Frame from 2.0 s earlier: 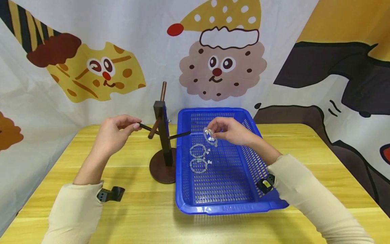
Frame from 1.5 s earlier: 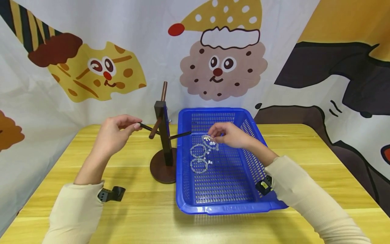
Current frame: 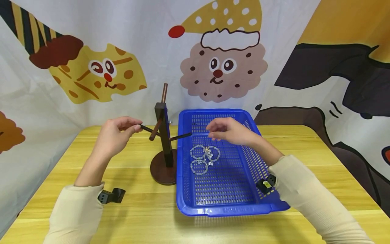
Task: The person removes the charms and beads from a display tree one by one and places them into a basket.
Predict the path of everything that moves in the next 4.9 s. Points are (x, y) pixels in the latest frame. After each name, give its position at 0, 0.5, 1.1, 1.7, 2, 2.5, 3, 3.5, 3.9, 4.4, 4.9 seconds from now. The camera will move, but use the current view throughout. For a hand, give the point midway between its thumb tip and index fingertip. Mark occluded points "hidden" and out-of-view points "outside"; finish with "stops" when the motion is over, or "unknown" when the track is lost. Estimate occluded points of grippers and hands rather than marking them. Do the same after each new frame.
left hand: (141, 124) (141, 124) (141, 121) (153, 133) (155, 136) (148, 135) (132, 127) (126, 118) (125, 113) (124, 108) (124, 109)
right hand: (209, 134) (197, 135) (194, 138) (193, 138) (193, 138) (193, 140) (187, 146) (178, 154) (172, 156) (164, 156) (169, 151)

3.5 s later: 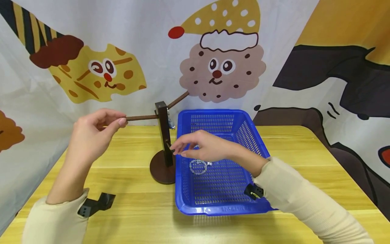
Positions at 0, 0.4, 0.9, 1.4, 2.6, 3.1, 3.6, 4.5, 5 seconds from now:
blue-gray charm on a key ring: (171, 123) (171, 123) (171, 123) (171, 123) (168, 123) (169, 125) (172, 126) (178, 124) (184, 122)
left hand: (125, 118) (124, 113) (124, 108) stops
right hand: (177, 154) (171, 155) (163, 156) (168, 151) (169, 129) (169, 131) (173, 132) (180, 129) (186, 128)

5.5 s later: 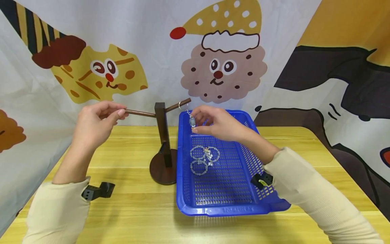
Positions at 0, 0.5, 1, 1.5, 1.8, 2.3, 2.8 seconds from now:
blue-gray charm on a key ring: (191, 119) (196, 116) (199, 116) (204, 122) (206, 127) (208, 138) (208, 146)
right hand: (193, 125) (197, 122) (199, 121) (204, 126) (207, 131) (209, 142) (208, 148)

